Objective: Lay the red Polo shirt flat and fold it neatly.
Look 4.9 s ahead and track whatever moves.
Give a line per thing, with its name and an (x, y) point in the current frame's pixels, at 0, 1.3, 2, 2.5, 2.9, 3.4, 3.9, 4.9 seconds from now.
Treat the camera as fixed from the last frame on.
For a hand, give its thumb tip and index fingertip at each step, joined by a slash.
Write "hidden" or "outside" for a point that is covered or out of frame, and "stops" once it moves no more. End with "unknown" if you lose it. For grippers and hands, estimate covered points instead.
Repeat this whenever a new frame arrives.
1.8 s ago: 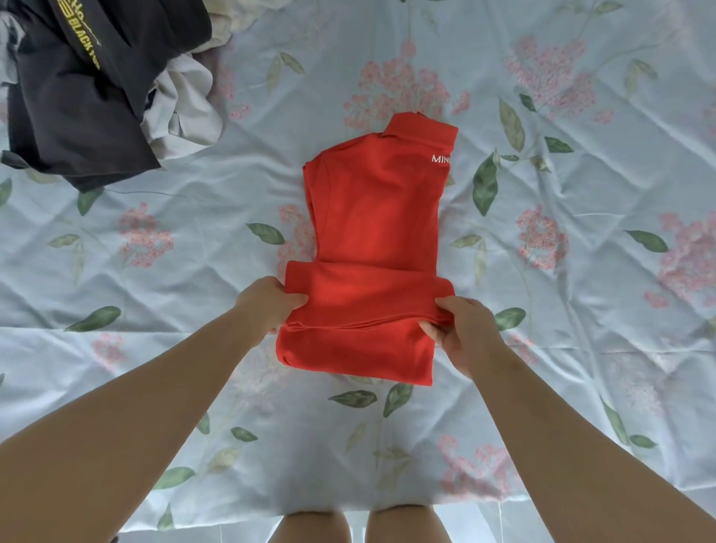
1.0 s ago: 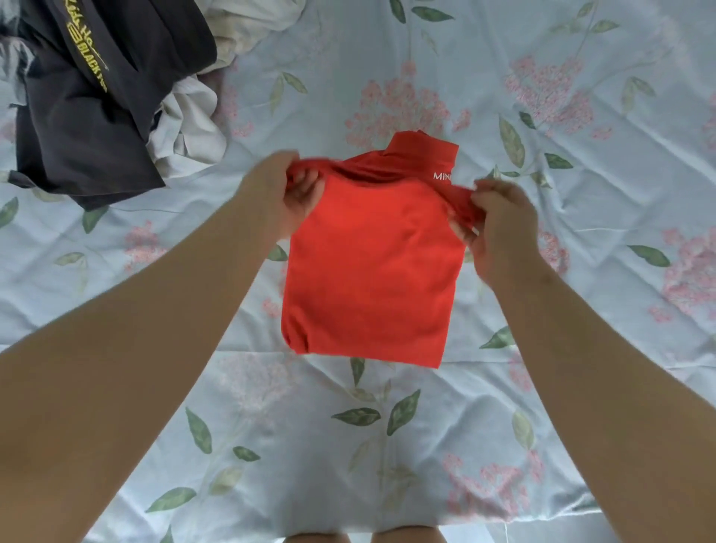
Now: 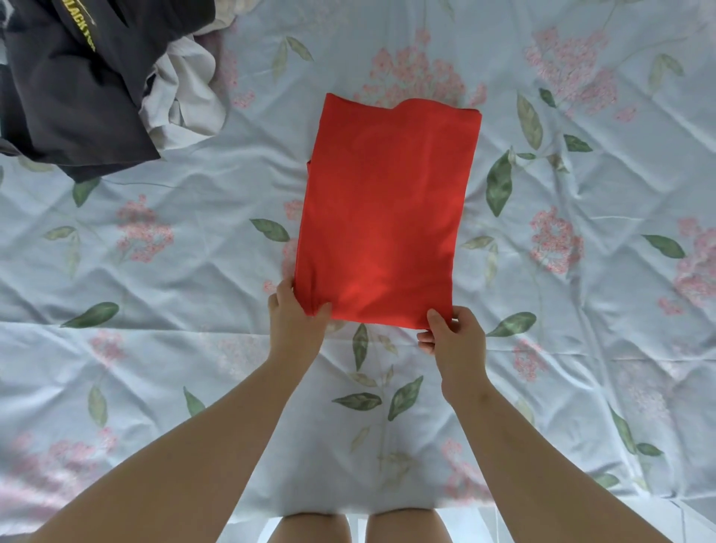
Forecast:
red polo shirt: (386, 213) (382, 224) (372, 314) (370, 337) (377, 359) outside outside outside
left hand: (325, 304)/(299, 281) (345, 218)/(340, 216) (308, 320)/(308, 323) (330, 312)/(298, 307) (312, 303)/(307, 296) (651, 346)/(603, 323) outside outside
right hand: (433, 311)/(433, 314) (426, 221)/(431, 227) (447, 314)/(442, 335) (418, 317)/(436, 326) (449, 340)/(447, 340) outside outside outside

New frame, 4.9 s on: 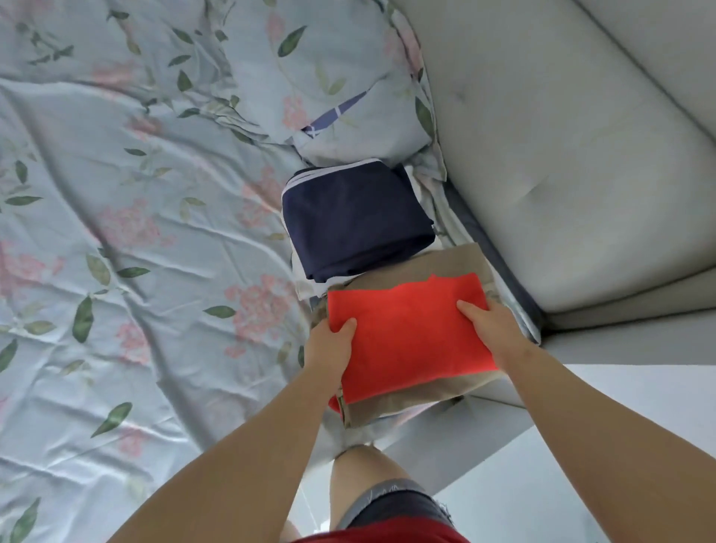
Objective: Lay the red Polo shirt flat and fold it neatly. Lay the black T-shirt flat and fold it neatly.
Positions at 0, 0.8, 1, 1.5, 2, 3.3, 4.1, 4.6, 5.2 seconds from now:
left hand: (349, 315)/(343, 316) (207, 361)/(202, 334) (63, 432)/(66, 403) outside outside outside unknown
right hand: (457, 299)/(464, 299) (273, 339)/(276, 311) (139, 415)/(149, 381) outside outside outside outside unknown

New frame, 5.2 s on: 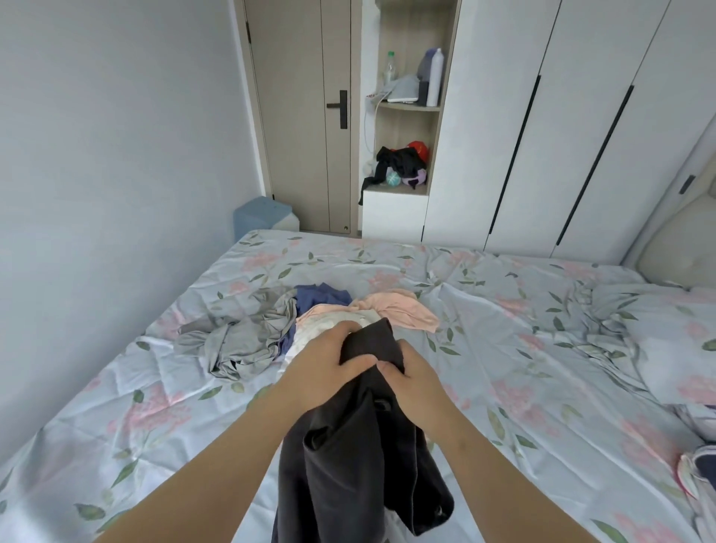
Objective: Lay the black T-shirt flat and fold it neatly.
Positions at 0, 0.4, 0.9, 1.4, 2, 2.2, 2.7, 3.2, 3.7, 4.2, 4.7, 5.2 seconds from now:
black shorts with yellow print: (358, 442) (354, 435) (350, 427) (369, 450) (318, 438) (321, 440) (315, 430) (350, 392) (388, 373) (375, 381) (382, 379) (389, 351)
left hand: (374, 349)/(366, 323) (344, 326)/(358, 322) (339, 355)/(331, 306) (382, 368)/(366, 354) (356, 309)/(340, 329) (345, 356)/(365, 317) (365, 321)/(350, 317) (312, 285)/(311, 261) (348, 322)/(357, 314) (316, 303)/(314, 299) (325, 296)/(328, 292) (307, 242)/(306, 239)
right hand: (380, 356)/(373, 351) (374, 407)/(374, 387) (398, 351)/(401, 360) (389, 359)/(390, 363) (389, 399)/(395, 381) (416, 369)/(421, 377) (365, 385)/(375, 353) (453, 276)/(445, 269) (471, 294)/(462, 290) (443, 324)/(403, 312) (461, 314)/(456, 308) (452, 266)/(475, 235)

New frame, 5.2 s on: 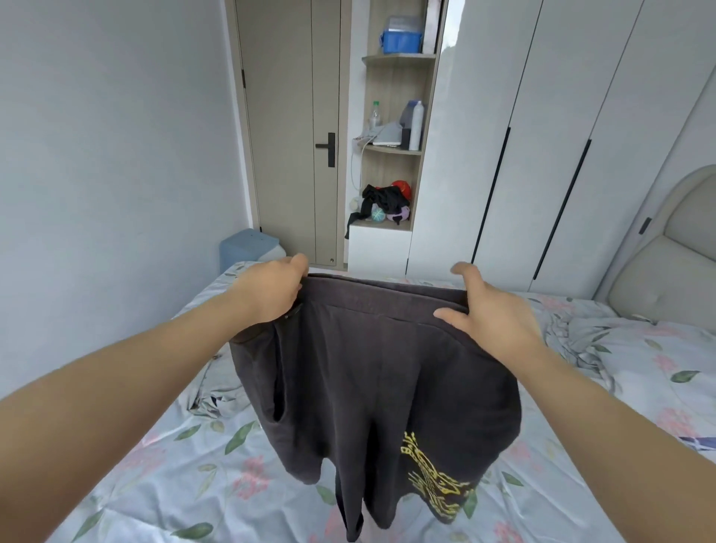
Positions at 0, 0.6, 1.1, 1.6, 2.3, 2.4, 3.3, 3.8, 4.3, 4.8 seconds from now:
black shorts with yellow print: (375, 386) (358, 411) (342, 449) (340, 457) (374, 472) (369, 478) (358, 448) (413, 416) (438, 445) (470, 358)
left hand: (296, 279)/(295, 276) (309, 300)/(306, 298) (309, 378)/(308, 369) (326, 382)/(315, 385) (377, 380)/(374, 385) (384, 386)/(390, 387) (330, 350)/(364, 331) (341, 319)/(345, 310) (386, 343)/(390, 332) (422, 284)/(421, 276)
right hand: (433, 304)/(453, 275) (473, 311)/(470, 300) (458, 346)/(446, 340) (419, 389)/(442, 369) (398, 385)/(394, 384) (404, 385)/(394, 382) (418, 371)/(415, 335) (435, 328)/(447, 312) (498, 377)/(486, 352) (542, 306)/(546, 289)

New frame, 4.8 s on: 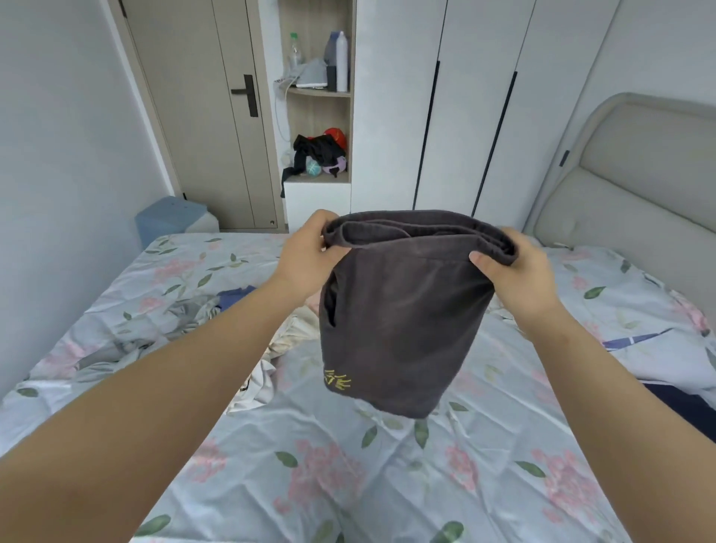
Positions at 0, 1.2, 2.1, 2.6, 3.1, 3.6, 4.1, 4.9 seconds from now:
black shorts with yellow print: (403, 313) (393, 531) (384, 529) (385, 515) (384, 526) (390, 506) (384, 504) (391, 519)
left hand: (348, 242)/(344, 233) (341, 509)/(346, 494) (364, 443)/(347, 426) (343, 429)/(345, 429) (360, 471)/(347, 472) (355, 462)/(362, 459) (350, 453)/(348, 452) (345, 528)/(321, 518)
right hand: (470, 251)/(473, 232) outside/(455, 525) (427, 459)/(425, 460) (426, 425)/(427, 437) (438, 479)/(448, 476) (456, 457)/(449, 458) (465, 447)/(465, 454) outside

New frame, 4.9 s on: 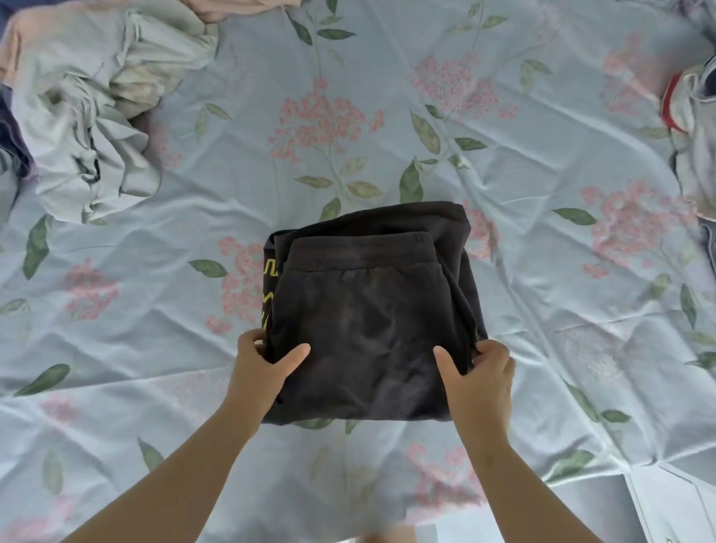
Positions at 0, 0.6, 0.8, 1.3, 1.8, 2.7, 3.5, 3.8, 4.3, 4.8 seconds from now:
black shorts with yellow print: (371, 319) (365, 362) (366, 360) (370, 350) (365, 355) (365, 364) (358, 372) (338, 432) outside outside
left hand: (307, 342)/(273, 333) (306, 329)/(278, 322) (299, 307)/(292, 299) (315, 499)/(326, 410) (299, 430)/(326, 414) (325, 351)/(310, 325) (289, 353)/(281, 369) (227, 411)/(235, 395) (603, 423)/(509, 403) outside
right hand: (435, 348)/(471, 345) (428, 355)/(455, 353) (425, 335)/(433, 338) (407, 494)/(396, 413) (421, 424)/(396, 414) (394, 332)/(409, 312) (428, 339)/(440, 357) (461, 391)/(459, 410) outside outside

